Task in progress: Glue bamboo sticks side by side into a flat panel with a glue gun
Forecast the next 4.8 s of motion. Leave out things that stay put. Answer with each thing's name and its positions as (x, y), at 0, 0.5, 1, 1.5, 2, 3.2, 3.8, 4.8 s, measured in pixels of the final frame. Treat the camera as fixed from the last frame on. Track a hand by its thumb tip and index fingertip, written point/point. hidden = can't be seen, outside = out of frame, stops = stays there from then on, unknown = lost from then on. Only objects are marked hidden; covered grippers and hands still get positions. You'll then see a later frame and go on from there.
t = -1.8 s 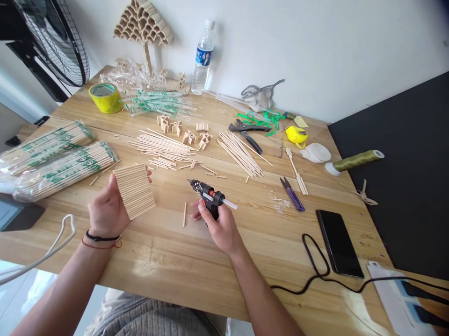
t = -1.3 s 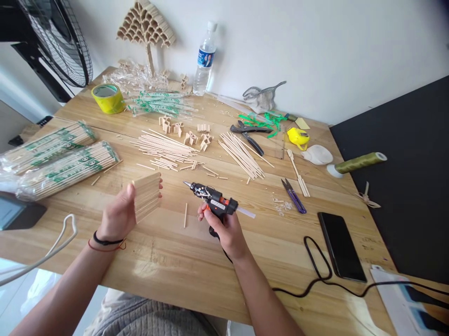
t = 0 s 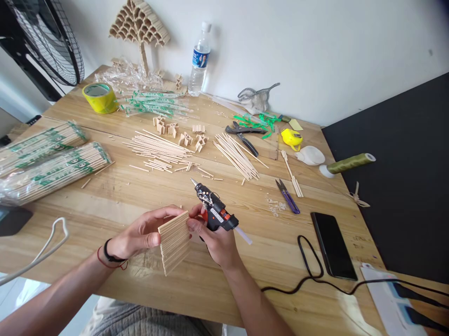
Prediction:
flat bamboo stick panel: (175, 242) (171, 234) (175, 236) (175, 234) (176, 236) (170, 195) (175, 201) (175, 206)
black hot glue gun: (215, 207) (229, 202) (207, 213) (210, 211) (206, 218) (230, 203) (218, 220) (219, 225)
left hand: (158, 238)/(186, 215) (154, 229)/(181, 207) (161, 239)/(189, 213) (162, 236)/(188, 212) (163, 237)/(188, 213) (175, 210)/(182, 181) (178, 221)/(186, 186) (177, 226)/(188, 194)
right hand: (189, 218)/(190, 218) (206, 204)/(208, 206) (179, 228)/(190, 216) (187, 221)/(193, 216) (190, 220)/(197, 217) (215, 203)/(215, 212) (202, 227)/(203, 230) (202, 231)/(210, 237)

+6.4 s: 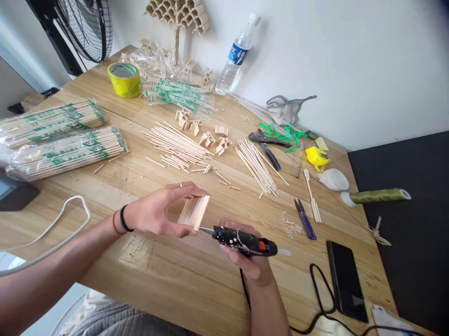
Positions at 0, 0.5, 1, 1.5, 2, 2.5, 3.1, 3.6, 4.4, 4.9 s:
flat bamboo stick panel: (194, 213) (194, 214) (194, 214) (194, 214) (194, 215) (193, 215) (193, 217) (193, 218) (193, 217) (188, 195)
black hot glue gun: (242, 241) (243, 240) (244, 239) (245, 237) (247, 235) (248, 233) (248, 233) (249, 232) (250, 231) (242, 220)
left hand: (195, 236)/(209, 201) (195, 236)/(209, 202) (195, 237)/(209, 203) (195, 237)/(210, 203) (195, 238)/(212, 203) (195, 238)/(211, 204) (195, 239)/(211, 205) (195, 240)/(211, 206) (194, 237)/(211, 206) (192, 212)/(203, 182)
right hand: (221, 243)/(231, 254) (224, 244)/(229, 251) (222, 243)/(229, 249) (222, 238)/(228, 249) (224, 236)/(227, 245) (226, 234)/(228, 243) (226, 231)/(229, 241) (226, 230)/(229, 239) (227, 227)/(228, 233) (225, 217)/(225, 220)

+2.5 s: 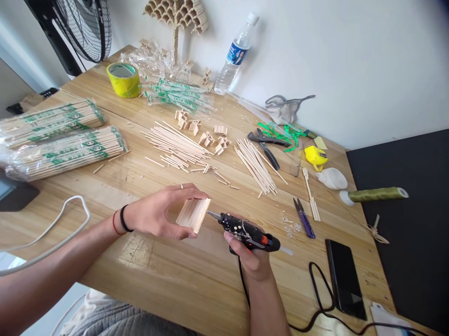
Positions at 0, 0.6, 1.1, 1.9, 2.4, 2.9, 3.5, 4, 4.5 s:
flat bamboo stick panel: (193, 215) (192, 216) (192, 217) (193, 217) (187, 194) (179, 179) (191, 206) (196, 217) (196, 216)
black hot glue gun: (247, 232) (247, 232) (248, 231) (249, 230) (242, 219) (201, 229) (256, 222) (245, 231) (242, 229)
short bamboo stick: hidden hidden hidden hidden (192, 225) (192, 225) (222, 216) (212, 221) (212, 219)
left hand: (194, 237)/(210, 203) (195, 238)/(210, 204) (194, 239)/(211, 205) (194, 237)/(211, 205) (192, 211)/(202, 182) (183, 194)/(190, 167) (198, 224)/(208, 193) (201, 236)/(216, 205) (200, 233)/(214, 203)
right hand: (225, 234)/(227, 242) (225, 231)/(229, 240) (226, 229)/(229, 238) (227, 227)/(227, 233) (224, 216)/(224, 219) (190, 231)/(197, 221) (216, 226)/(227, 202) (206, 231)/(220, 207) (206, 230)/(219, 207)

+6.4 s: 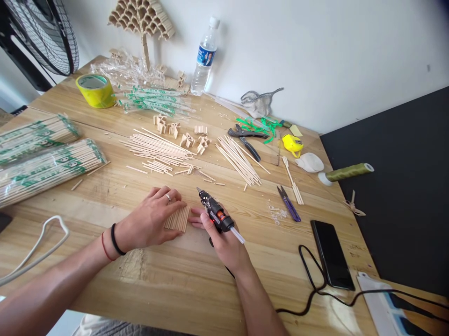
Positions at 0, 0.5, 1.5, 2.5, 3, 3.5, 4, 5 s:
flat bamboo stick panel: (177, 218) (177, 217) (177, 218) (177, 217) (179, 215) (178, 202) (180, 203) (185, 225)
black hot glue gun: (215, 212) (215, 212) (215, 211) (221, 209) (235, 208) (236, 219) (231, 225) (235, 226)
left hand: (181, 227)/(187, 208) (179, 225)/(187, 211) (180, 225)/(188, 209) (182, 225)/(187, 209) (185, 225)/(188, 203) (183, 214)/(186, 188) (183, 220)/(188, 189) (195, 247)/(203, 208)
right hand: (202, 213)/(199, 209) (200, 214)/(199, 208) (201, 214)/(195, 210) (208, 211)/(196, 213) (221, 207)/(213, 212) (222, 227)/(221, 232) (215, 234)/(214, 236) (197, 244)/(205, 206)

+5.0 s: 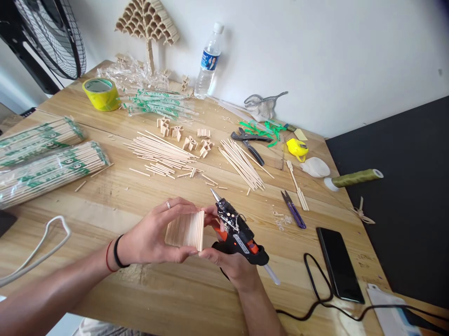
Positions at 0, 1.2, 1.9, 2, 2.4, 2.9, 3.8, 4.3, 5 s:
flat bamboo stick panel: (186, 231) (182, 226) (183, 213) (184, 214) (179, 212) stops
black hot glue gun: (237, 233) (232, 231) (236, 230) (236, 232) (231, 237) (228, 243) stops
left hand: (197, 254)/(205, 213) (192, 247)/(200, 210) (184, 234)/(191, 197) (184, 234)/(191, 198) (182, 229)/(189, 197) (183, 227)/(188, 194) (182, 230)/(188, 197) stops
right hand: (199, 251)/(207, 211) (198, 244)/(205, 220) (205, 237)/(210, 241) (206, 238)/(209, 244) (206, 246)/(211, 246) (202, 259)/(213, 255) (205, 247)/(211, 256) stops

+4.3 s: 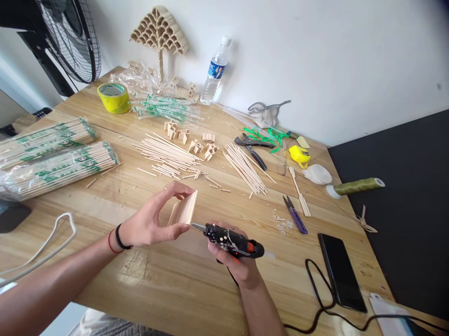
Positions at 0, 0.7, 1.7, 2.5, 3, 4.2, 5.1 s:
flat bamboo stick panel: (183, 210) (183, 211) (184, 213) (185, 216) (186, 218) (183, 211) (185, 251)
black hot glue gun: (232, 241) (232, 240) (234, 236) (236, 234) (237, 232) (235, 219) (201, 173)
left hand: (188, 226)/(195, 196) (188, 227)/(196, 196) (189, 231)/(197, 198) (191, 235)/(200, 202) (191, 237)/(200, 203) (186, 227)/(195, 197) (183, 287)/(204, 243)
right hand: (210, 243)/(217, 254) (210, 241)/(215, 252) (211, 236)/(215, 248) (213, 232)/(213, 239) (214, 230)/(221, 244) (217, 218)/(218, 223) (192, 176)/(194, 176)

